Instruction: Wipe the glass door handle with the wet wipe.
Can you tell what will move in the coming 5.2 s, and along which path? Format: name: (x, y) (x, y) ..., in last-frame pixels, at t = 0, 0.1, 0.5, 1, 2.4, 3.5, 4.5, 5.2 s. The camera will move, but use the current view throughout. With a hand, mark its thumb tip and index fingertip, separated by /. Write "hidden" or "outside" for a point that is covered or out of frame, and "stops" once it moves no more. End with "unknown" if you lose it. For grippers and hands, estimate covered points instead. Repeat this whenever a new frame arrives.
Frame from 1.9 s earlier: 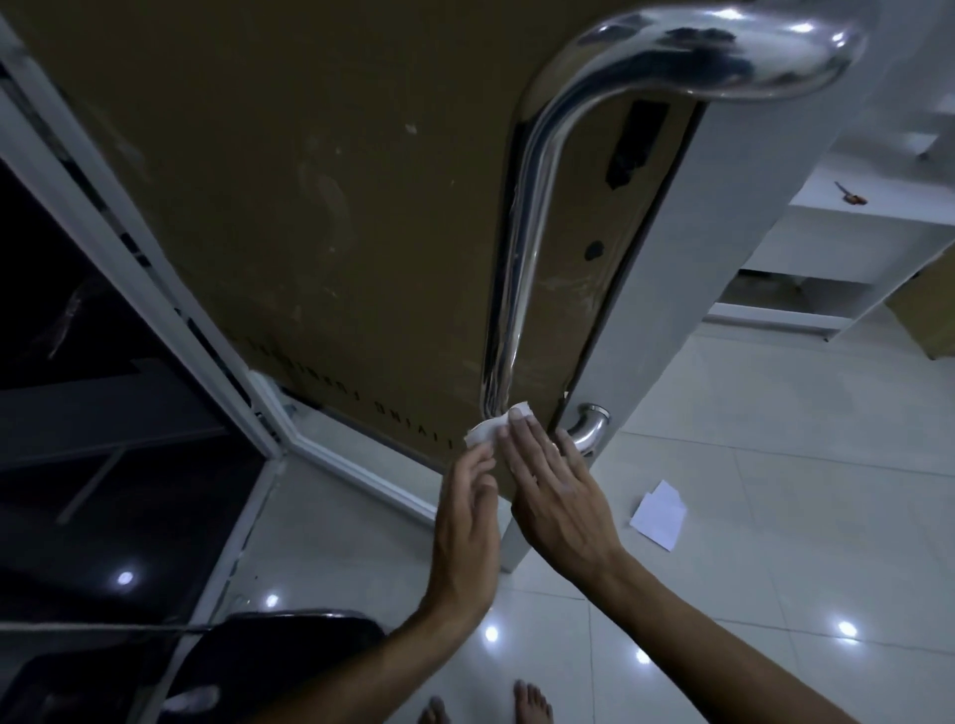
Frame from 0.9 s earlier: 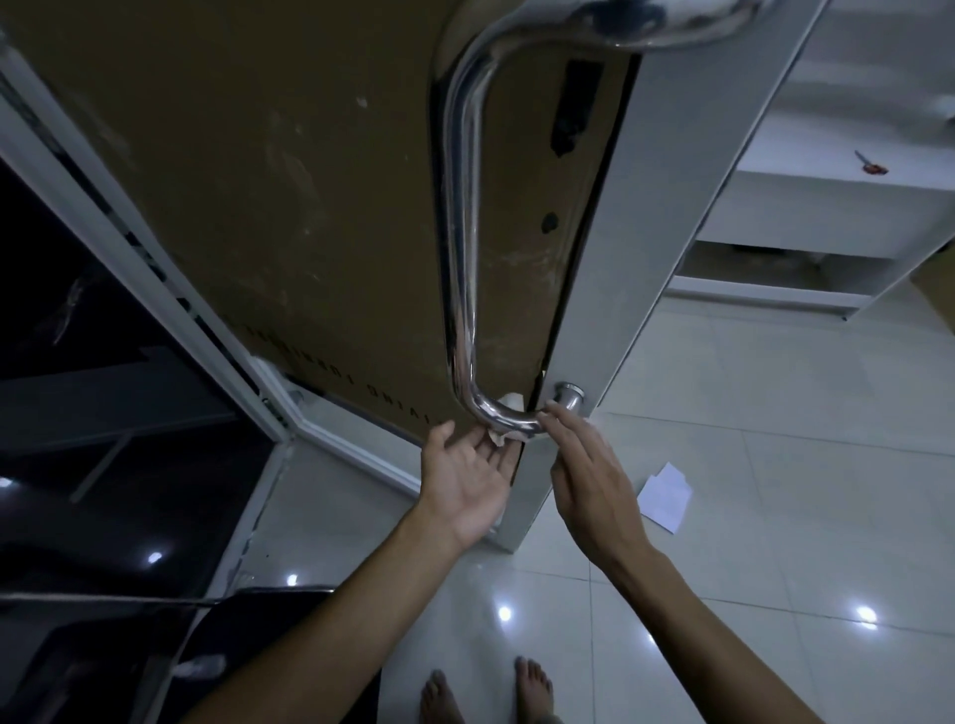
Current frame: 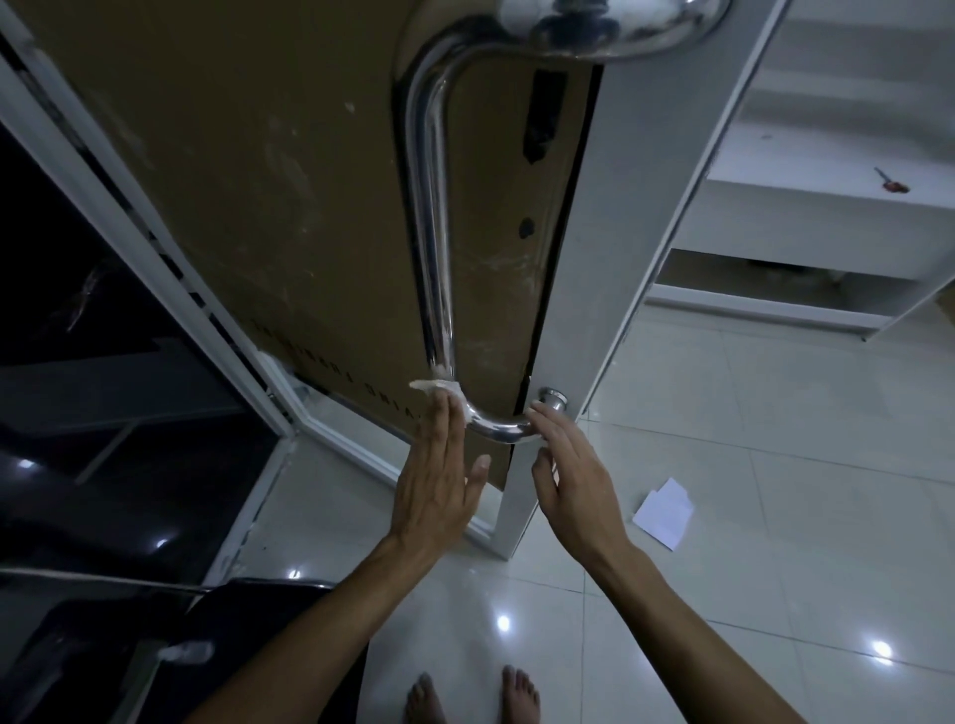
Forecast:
white wet wipe: (443, 393) (452, 393) (467, 387) (542, 396) (494, 405) (541, 422) (576, 466) (583, 396)
left hand: (489, 451)/(452, 393) (487, 460)/(456, 400) (510, 454)/(486, 416) (554, 462)/(549, 405) (448, 421)/(472, 400) (452, 442)/(493, 413) (500, 443)/(530, 418) (501, 470)/(522, 450)
right hand: (544, 453)/(529, 414) (544, 451)/(530, 412) (559, 456)/(544, 418) (600, 441)/(581, 416) (453, 463)/(481, 409) (593, 404)/(536, 387) (592, 473)/(564, 461) (599, 418)/(571, 388)

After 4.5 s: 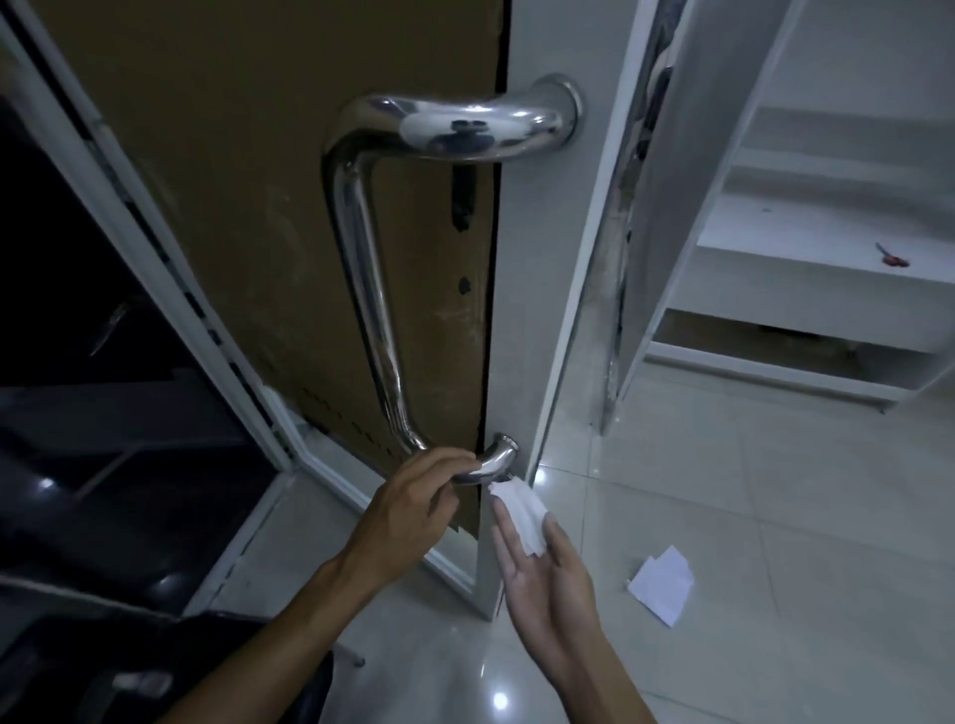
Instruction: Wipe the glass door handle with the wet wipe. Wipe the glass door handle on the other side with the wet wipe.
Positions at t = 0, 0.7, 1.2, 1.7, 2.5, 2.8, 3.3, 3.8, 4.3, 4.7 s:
white wet wipe: (521, 512) (520, 441) (447, 474) (549, 477) (589, 285) (566, 255) (560, 223) (600, 140) (668, 7) outside
left hand: (443, 483)/(473, 460) (446, 510)/(468, 491) (420, 483)/(436, 459) (494, 484)/(499, 455) (605, 323)/(579, 308) (582, 273)/(556, 254) (570, 232)/(549, 220) (617, 127)/(602, 132) outside outside
right hand: (534, 519)/(512, 506) (535, 463)/(509, 433) (509, 510)/(460, 479) (580, 494)/(536, 476) (603, 288)/(576, 292) (568, 247)/(561, 258) (550, 218)/(553, 221) (587, 144)/(594, 140) outside outside

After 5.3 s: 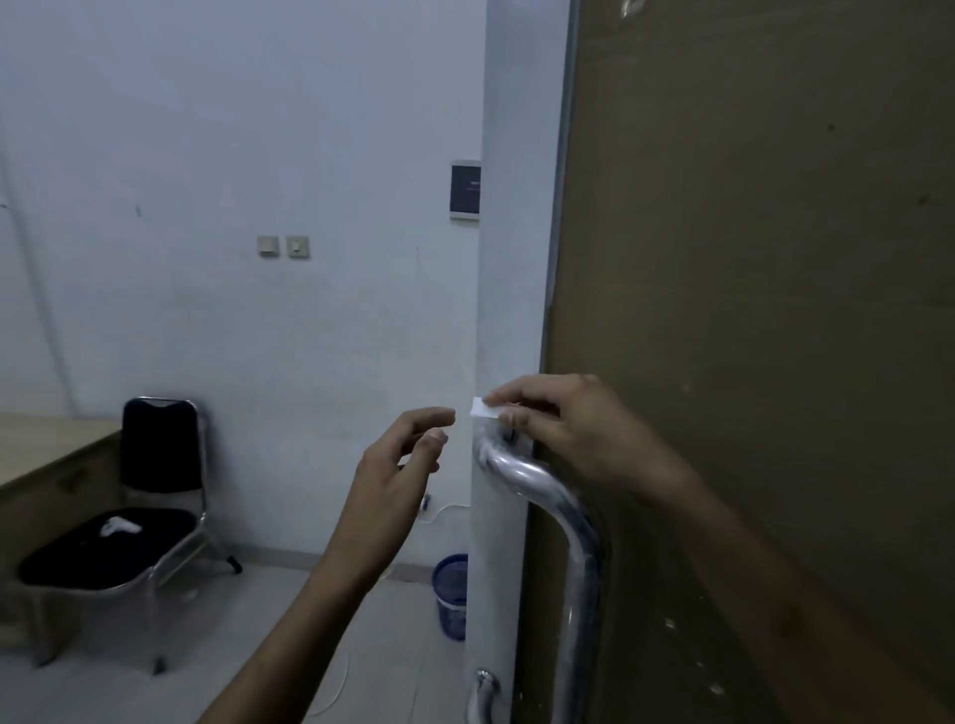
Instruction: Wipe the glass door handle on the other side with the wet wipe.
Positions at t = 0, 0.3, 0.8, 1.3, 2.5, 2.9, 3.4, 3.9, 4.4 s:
white wet wipe: (486, 409) (484, 429) (473, 425) (471, 416) (495, 417) (495, 425) (511, 467) (504, 456) (499, 419)
left hand: (435, 429)/(456, 414) (450, 433)/(479, 429) (437, 425)/(470, 421) (439, 413)/(474, 409) (459, 440)/(492, 414) (460, 440)/(486, 409) (484, 488)/(505, 433) (520, 501)/(532, 433) (510, 441)/(521, 468)
right hand: (504, 408)/(483, 396) (500, 426)/(478, 424) (464, 441)/(459, 418) (447, 453)/(455, 402) (458, 475)/(477, 416) (461, 489)/(487, 410) (521, 489)/(504, 455) (546, 445)/(526, 437) (589, 453)/(565, 440)

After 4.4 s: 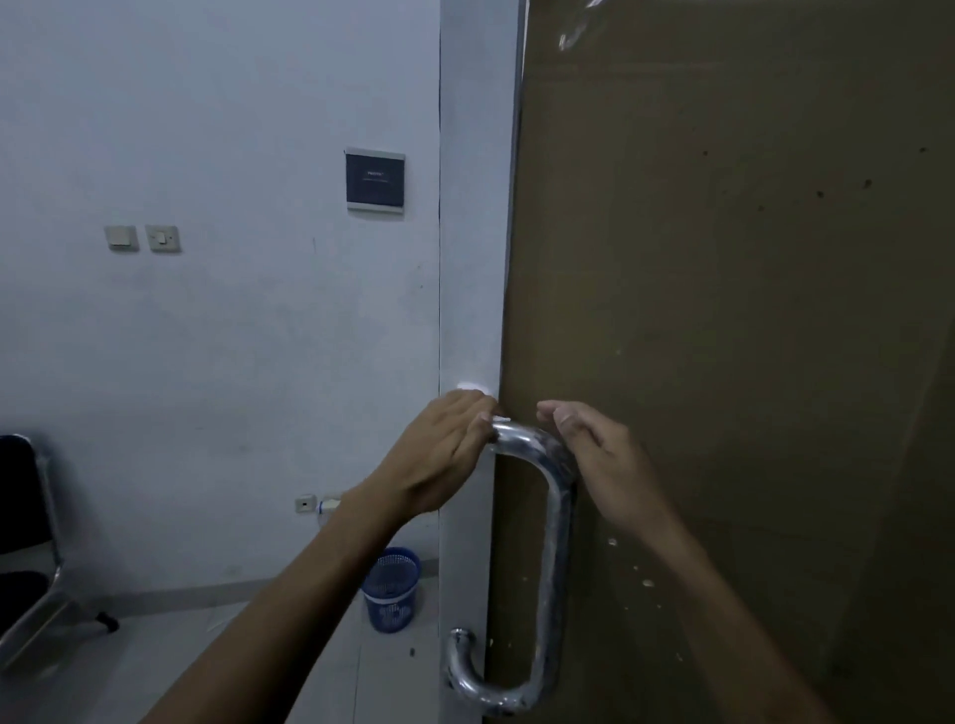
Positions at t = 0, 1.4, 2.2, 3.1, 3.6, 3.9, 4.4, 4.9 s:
white wet wipe: (476, 393) (525, 426) (529, 429) (534, 418) (482, 448) (478, 409) (546, 428) (515, 424)
left hand: (492, 409)/(497, 433) (530, 486)/(555, 435) (532, 511)/(564, 457) (575, 488)/(551, 468) (527, 408)/(501, 434) (485, 449)/(507, 419) (593, 506)/(572, 492) (542, 481)/(544, 421)
right hand: (561, 409)/(535, 403) (658, 420)/(592, 421) (646, 438)/(588, 433) (680, 459)/(609, 452) (685, 460)/(607, 457) (654, 463)/(589, 453) (662, 458)/(599, 447) (675, 458)/(608, 445)

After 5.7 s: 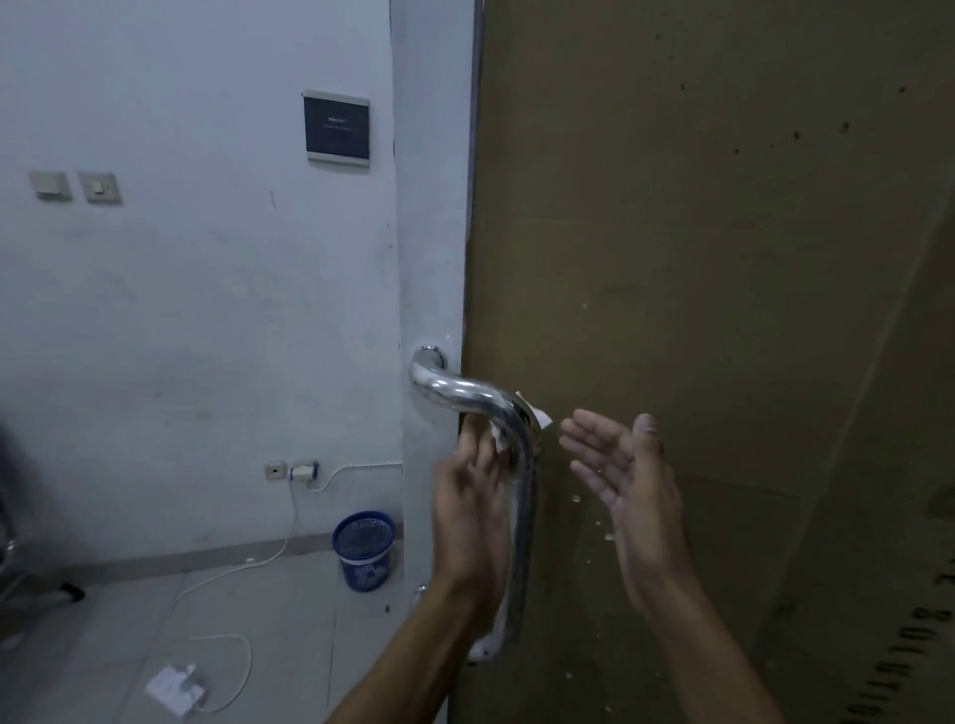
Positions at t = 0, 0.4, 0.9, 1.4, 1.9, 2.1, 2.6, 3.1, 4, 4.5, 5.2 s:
white wet wipe: (521, 419) (504, 438) (510, 427) (513, 440) (487, 427) (486, 418) (472, 386) (487, 376) (433, 357) (406, 369) (405, 389)
left hand: (469, 445)/(486, 403) (449, 445)/(495, 417) (507, 427)/(530, 411) (516, 442)/(525, 423) (488, 441)/(490, 426) (475, 437)/(478, 406) (449, 416)/(464, 378) (471, 402)/(484, 371) (408, 354)/(439, 352) (399, 405)/(409, 357) (385, 377)/(430, 378)
right hand: (646, 419)/(574, 414) (578, 427)/(558, 410) (603, 417)/(565, 414) (585, 417)/(546, 413) (594, 419)/(554, 415) (612, 419)/(566, 415) (596, 410)/(549, 409) (545, 399)/(518, 385) (491, 394)/(480, 366) (492, 400)/(481, 367) (494, 405)/(483, 372)

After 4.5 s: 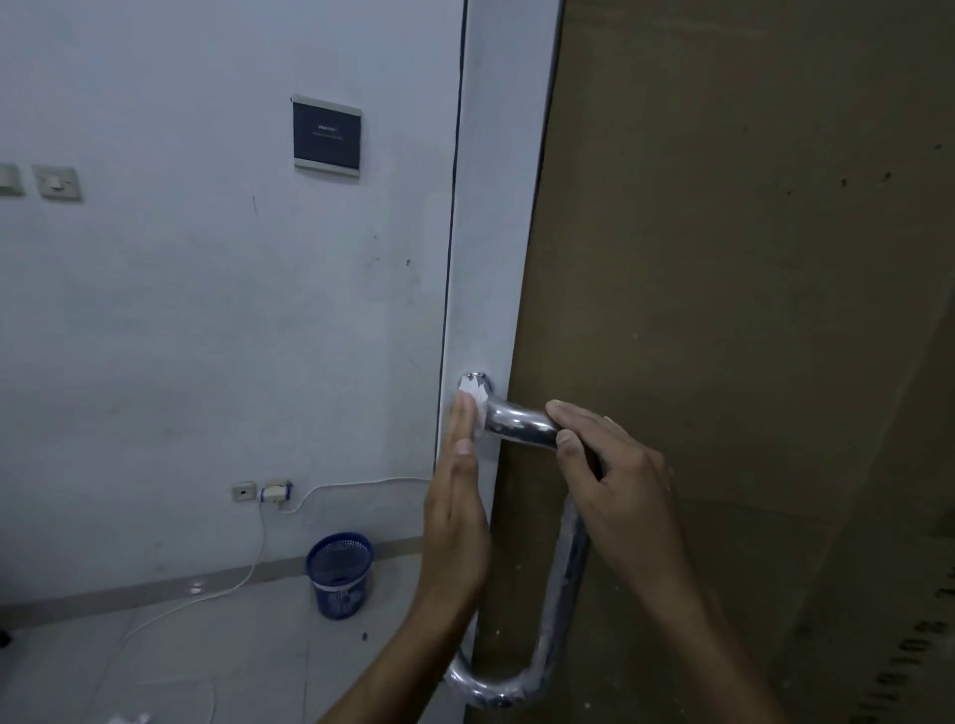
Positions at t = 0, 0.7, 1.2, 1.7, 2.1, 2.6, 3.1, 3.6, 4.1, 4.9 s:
white wet wipe: (473, 402) (461, 421) (550, 461) (571, 463) (471, 389) (486, 384) (501, 397) (541, 406) (469, 388) (463, 410)
left hand: (473, 441)/(471, 388) (446, 409)/(482, 408) (532, 455)/(569, 438) (642, 519)/(563, 458) (507, 409)/(450, 377) (498, 419)/(490, 380) (483, 401)/(505, 400) (541, 464)/(542, 402) (460, 407)/(474, 380) (463, 404)/(460, 389)
right hand: (562, 434)/(548, 399) (564, 439)/(549, 404) (579, 434)/(548, 402) (633, 411)/(554, 407) (630, 404)/(552, 407) (629, 410)/(551, 407) (615, 419)/(553, 406) (623, 416)/(565, 403) (567, 415)/(550, 394) (471, 405)/(455, 390)

